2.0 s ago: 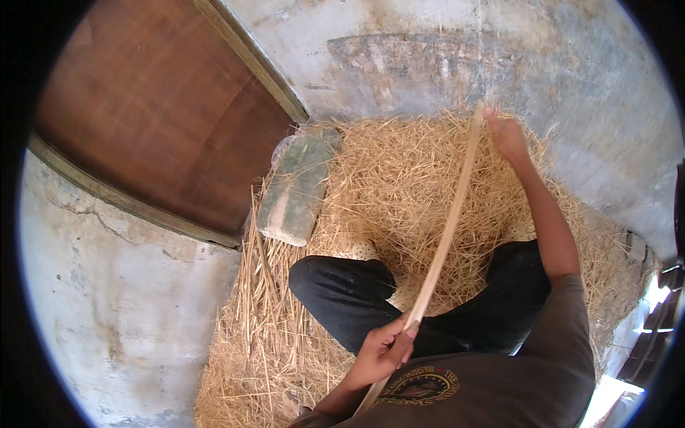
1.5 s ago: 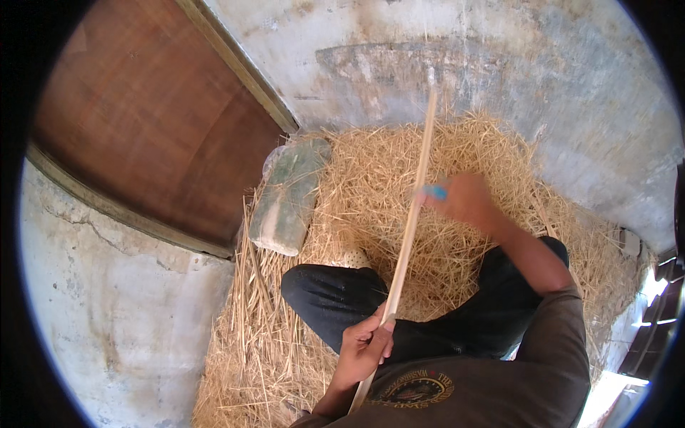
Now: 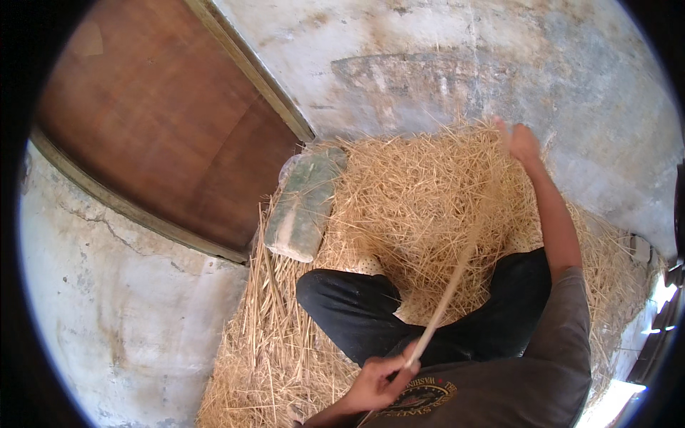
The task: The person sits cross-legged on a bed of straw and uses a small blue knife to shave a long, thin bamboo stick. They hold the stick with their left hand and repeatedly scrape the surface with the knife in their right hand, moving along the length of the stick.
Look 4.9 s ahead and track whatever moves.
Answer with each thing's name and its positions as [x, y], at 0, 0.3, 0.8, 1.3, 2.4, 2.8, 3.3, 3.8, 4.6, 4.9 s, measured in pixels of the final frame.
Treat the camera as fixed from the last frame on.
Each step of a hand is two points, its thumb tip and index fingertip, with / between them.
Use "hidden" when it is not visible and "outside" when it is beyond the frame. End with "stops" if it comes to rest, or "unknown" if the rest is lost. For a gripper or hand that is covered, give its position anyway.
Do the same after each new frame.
long thin bamboo stick: [453, 285] [397, 259] [400, 252] [402, 259] [441, 279] [424, 261] [402, 247] [402, 249] [411, 258] [426, 259]
small blue knife: hidden [482, 168] [421, 239] [429, 224] [510, 134] [460, 165] [423, 248] [420, 239] [452, 164] [474, 136]
left hand: [417, 370]/[424, 346] [384, 327]/[397, 317] [398, 309]/[404, 301] [394, 319]/[395, 301] [406, 357]/[412, 341] [400, 313]/[410, 317] [392, 273]/[402, 284] [402, 285]/[405, 291] [405, 305]/[407, 313] [413, 315]/[416, 322]
right hand: [499, 122]/[515, 146] [465, 167]/[490, 186] [412, 256]/[444, 235] [414, 241]/[444, 232] [493, 122]/[511, 150] [440, 163]/[453, 180] [413, 256]/[446, 244] [410, 261]/[440, 235] [438, 174]/[466, 172] [460, 141]/[485, 146]

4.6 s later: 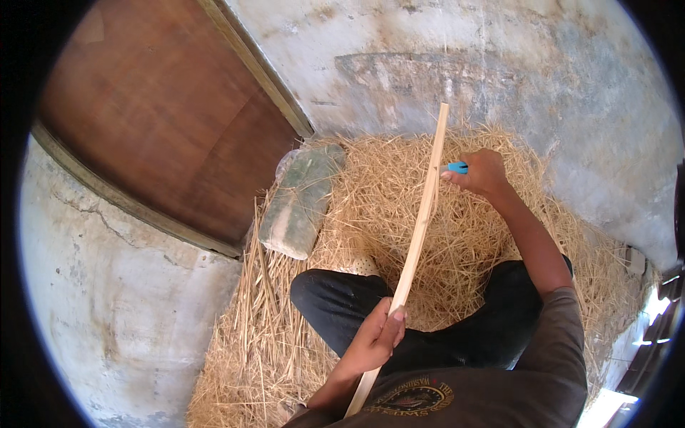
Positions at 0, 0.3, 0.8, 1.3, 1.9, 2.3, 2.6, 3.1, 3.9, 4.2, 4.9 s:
long thin bamboo stick: [411, 263] [426, 265] [399, 262] [404, 251] [410, 253] [434, 271] [427, 273] [413, 254] [432, 269] [418, 276] [410, 262]
small blue knife: [456, 168] [479, 141] [502, 160] [428, 244] [432, 230] [489, 141] [521, 139] [444, 211] [489, 138] [522, 137] [435, 209]
left hand: [403, 311]/[405, 319] [411, 322]/[413, 328] [393, 311]/[400, 314] [394, 298]/[403, 306] [400, 300]/[407, 311] [404, 337]/[411, 349] [403, 340]/[410, 342] [404, 306]/[410, 307] [410, 346]/[411, 345] [398, 349]/[403, 341] [404, 326]/[402, 296]
right hand: [441, 177]/[469, 176] [465, 144]/[489, 151] [486, 154]/[509, 175] [415, 259]/[443, 243] [422, 229]/[454, 216] [474, 144]/[498, 148] [506, 129]/[524, 154] [425, 238]/[455, 229] [472, 139]/[496, 150] [506, 124]/[518, 152] [424, 214]/[452, 215]

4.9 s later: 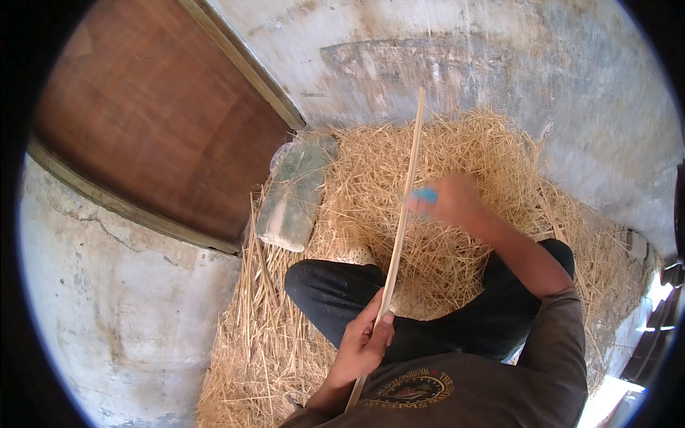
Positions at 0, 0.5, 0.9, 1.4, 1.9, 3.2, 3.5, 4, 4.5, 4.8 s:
long thin bamboo stick: [397, 250] [395, 246] [410, 267] [385, 251] [392, 252] [389, 255] [389, 267] [397, 267] [418, 263] [397, 250]
small blue knife: [424, 196] [422, 199] [452, 156] [452, 185] [413, 218] [408, 241] [406, 248] [440, 184] [435, 202] [432, 214]
left hand: [393, 315]/[390, 285] [388, 309]/[384, 277] [394, 332]/[393, 302] [379, 312]/[380, 285] [386, 310]/[387, 285] [376, 311]/[381, 289] [384, 321]/[381, 296] [384, 330]/[388, 309] [390, 344]/[393, 318] [383, 304]/[389, 281]
right hand: [411, 201]/[442, 201] [410, 210]/[443, 202] [433, 164]/[461, 174] [438, 187]/[461, 193] [401, 224]/[433, 215] [396, 258]/[430, 241] [398, 253]/[431, 237] [418, 203]/[444, 201] [489, 100]/[506, 127] [423, 219]/[446, 215]

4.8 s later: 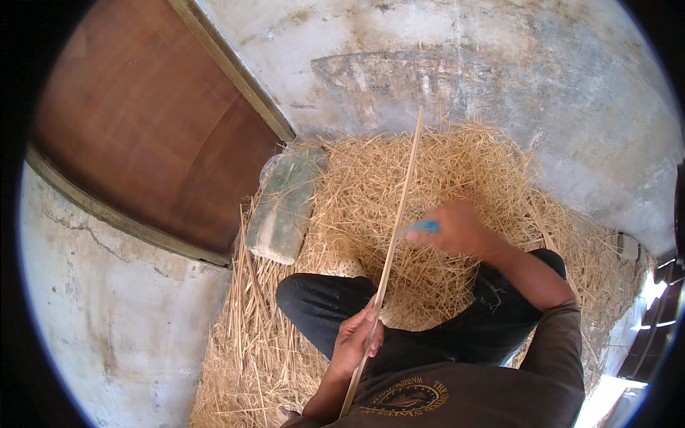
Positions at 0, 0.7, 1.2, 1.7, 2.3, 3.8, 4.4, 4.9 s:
long thin bamboo stick: [389, 263] [389, 270] [411, 284] [385, 276] [385, 273] [389, 277] [389, 281] [384, 284]
small blue knife: [423, 227] [410, 241] [467, 148] [406, 250] [408, 247] [412, 250] [416, 230] [420, 204]
left hand: [376, 317]/[380, 294] [385, 332]/[378, 303] [393, 356]/[394, 336] [375, 331]/[376, 304] [381, 337]/[377, 312] [381, 342]/[379, 318] [382, 340]/[383, 320] [380, 346]/[382, 327]
right hand: [414, 233]/[437, 228] [401, 243]/[431, 232] [452, 143]/[474, 160] [400, 255]/[429, 241] [402, 246]/[431, 235] [406, 242]/[433, 233] [408, 223]/[438, 221] [412, 196]/[443, 197]

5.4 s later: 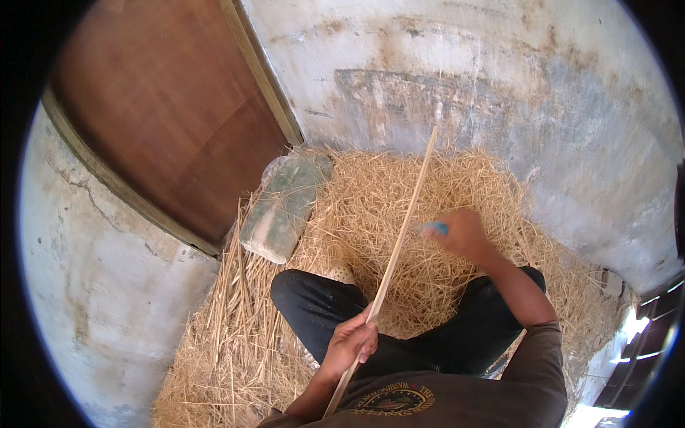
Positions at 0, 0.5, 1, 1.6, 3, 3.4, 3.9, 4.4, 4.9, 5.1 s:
long thin bamboo stick: [390, 272] [396, 271] [394, 283] [388, 282] [409, 281] [387, 278] [389, 255] [408, 266] [379, 260] [384, 254]
small blue knife: [437, 228] [433, 205] [419, 244] [474, 178] [472, 156] [450, 186] [410, 235] [454, 175] [464, 182] [405, 248]
left hand: [371, 325]/[376, 300] [385, 333]/[384, 307] [382, 342]/[382, 319] [370, 342]/[374, 318] [379, 338]/[393, 325] [362, 341]/[376, 330] [374, 311]/[383, 298] [387, 329]/[396, 313] [363, 324]/[369, 305] [367, 315]/[372, 293]
right hand: [425, 225]/[447, 228] [414, 226]/[439, 226] [409, 243]/[435, 239] [457, 175]/[474, 193] [459, 155]/[480, 175] [497, 151]/[506, 176] [397, 249]/[426, 238] [438, 175]/[464, 191] [445, 176]/[466, 197] [396, 251]/[426, 245]

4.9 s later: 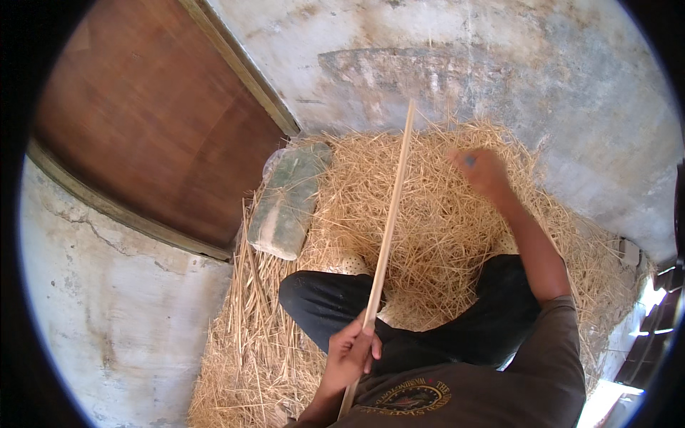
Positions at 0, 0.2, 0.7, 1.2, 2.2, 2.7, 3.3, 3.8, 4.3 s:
long thin bamboo stick: [383, 259] [386, 253] [391, 252] [415, 267] [394, 256] [393, 263] [387, 265] [393, 258] [403, 267]
small blue knife: [470, 162] [410, 243] [416, 215] [461, 147] [417, 210] [421, 218] [460, 183] [415, 232] [443, 163]
left hand: [371, 330]/[376, 308] [374, 321]/[379, 296] [379, 323]/[382, 297] [391, 344]/[398, 318] [378, 330]/[383, 305] [382, 337]/[383, 310] [370, 329]/[383, 312] [379, 326]/[388, 306] [386, 337]/[397, 320]
right hand: [448, 157]/[474, 177] [400, 248]/[434, 236] [400, 234]/[432, 222] [445, 146]/[474, 164] [403, 232]/[436, 221] [409, 220]/[439, 214] [441, 177]/[463, 196] [403, 254]/[438, 230] [433, 163]/[463, 173]

